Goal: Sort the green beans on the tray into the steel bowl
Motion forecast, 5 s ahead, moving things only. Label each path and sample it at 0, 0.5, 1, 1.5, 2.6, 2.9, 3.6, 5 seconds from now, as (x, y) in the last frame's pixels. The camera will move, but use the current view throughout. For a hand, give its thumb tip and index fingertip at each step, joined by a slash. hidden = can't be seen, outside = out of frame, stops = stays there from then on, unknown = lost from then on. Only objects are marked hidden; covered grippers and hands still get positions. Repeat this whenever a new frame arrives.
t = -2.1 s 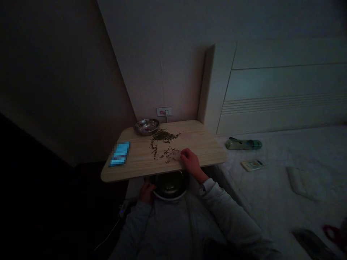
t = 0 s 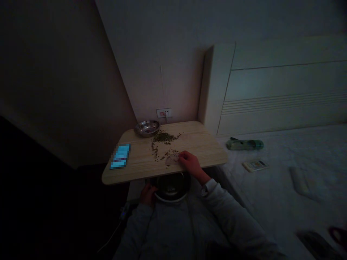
clear plastic scraper: (172, 160) (171, 163) (172, 166) (181, 152) (181, 155) (180, 157) (178, 161) (181, 153)
right hand: (180, 159)/(178, 158) (179, 161)/(177, 161) (179, 164)/(177, 163) (189, 150)/(188, 151) (188, 153)/(187, 155) (188, 154)/(186, 155) (186, 159)/(185, 160) (189, 153)/(186, 151)

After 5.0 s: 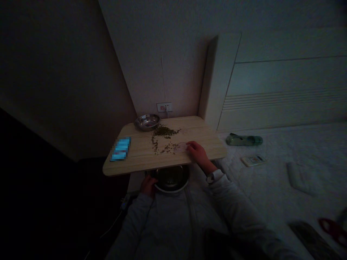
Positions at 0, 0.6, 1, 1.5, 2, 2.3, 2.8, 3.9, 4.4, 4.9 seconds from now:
clear plastic scraper: (181, 147) (179, 150) (178, 151) (181, 149) (181, 149) (180, 150) (179, 152) (178, 157) (176, 145) (173, 147)
right hand: (189, 147)/(186, 145) (187, 149)/(185, 148) (187, 150)/(184, 149) (189, 148)/(187, 147) (189, 148)/(186, 148) (188, 149)/(186, 149) (187, 150)/(185, 150) (185, 155)/(184, 156) (183, 145)/(182, 145) (180, 147)/(179, 146)

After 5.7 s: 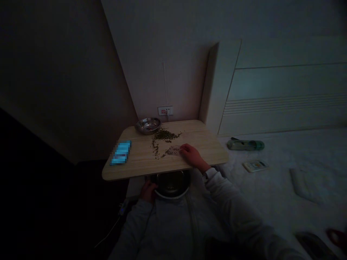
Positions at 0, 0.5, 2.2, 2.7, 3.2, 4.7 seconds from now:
clear plastic scraper: (174, 150) (173, 151) (173, 151) (165, 153) (163, 153) (166, 151)
right hand: (181, 150)/(180, 150) (180, 152)/(178, 151) (180, 152)/(178, 151) (171, 152)/(170, 151) (170, 153)/(168, 152) (173, 151)/(171, 150)

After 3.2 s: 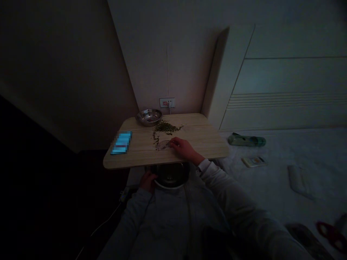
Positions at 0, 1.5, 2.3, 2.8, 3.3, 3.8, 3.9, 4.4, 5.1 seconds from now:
clear plastic scraper: (163, 145) (166, 144) (162, 145) (162, 145) (161, 148) (157, 155) (157, 155) (171, 150) (187, 148)
right hand: (171, 145)/(169, 144) (173, 144)/(172, 143) (170, 145)/(168, 144) (169, 145)/(167, 144) (168, 145)/(166, 145) (163, 159)/(163, 156) (163, 159)/(163, 157) (176, 156)/(177, 154) (192, 151)/(193, 150)

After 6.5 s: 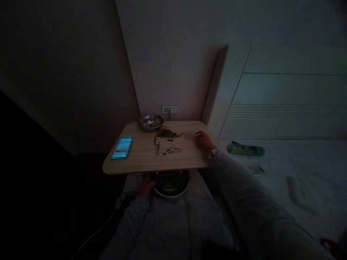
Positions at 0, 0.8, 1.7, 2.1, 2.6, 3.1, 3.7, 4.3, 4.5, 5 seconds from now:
clear plastic scraper: (189, 135) (188, 136) (176, 144) (172, 147) (172, 148) (171, 150) stops
right hand: (197, 136)/(195, 135) (196, 137)/(193, 135) (184, 144)/(182, 142) (179, 146)/(177, 144) (180, 147)/(176, 145) (179, 149)/(176, 147) (179, 151)/(175, 149) (178, 151)/(175, 150) stops

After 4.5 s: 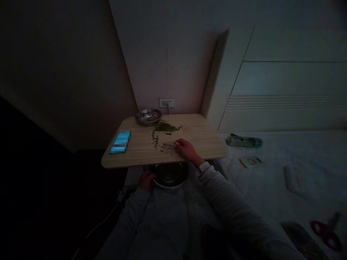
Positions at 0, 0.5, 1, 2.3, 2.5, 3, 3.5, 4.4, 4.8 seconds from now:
clear plastic scraper: (169, 147) (169, 146) (169, 149) (169, 148) (171, 147) (169, 147) (168, 147) (165, 148) (156, 150)
small scatter of green beans: (168, 148) (168, 149) (168, 149) (168, 148) (168, 147) (168, 147) (166, 148) (165, 149) (160, 152)
right hand: (177, 145)/(174, 145) (177, 144)/(175, 145) (176, 145)/(175, 147) (177, 148)/(175, 147) (179, 147)/(176, 146) (177, 146)/(174, 145) (176, 146)/(172, 145) (173, 147)/(170, 145) (164, 147)/(160, 146)

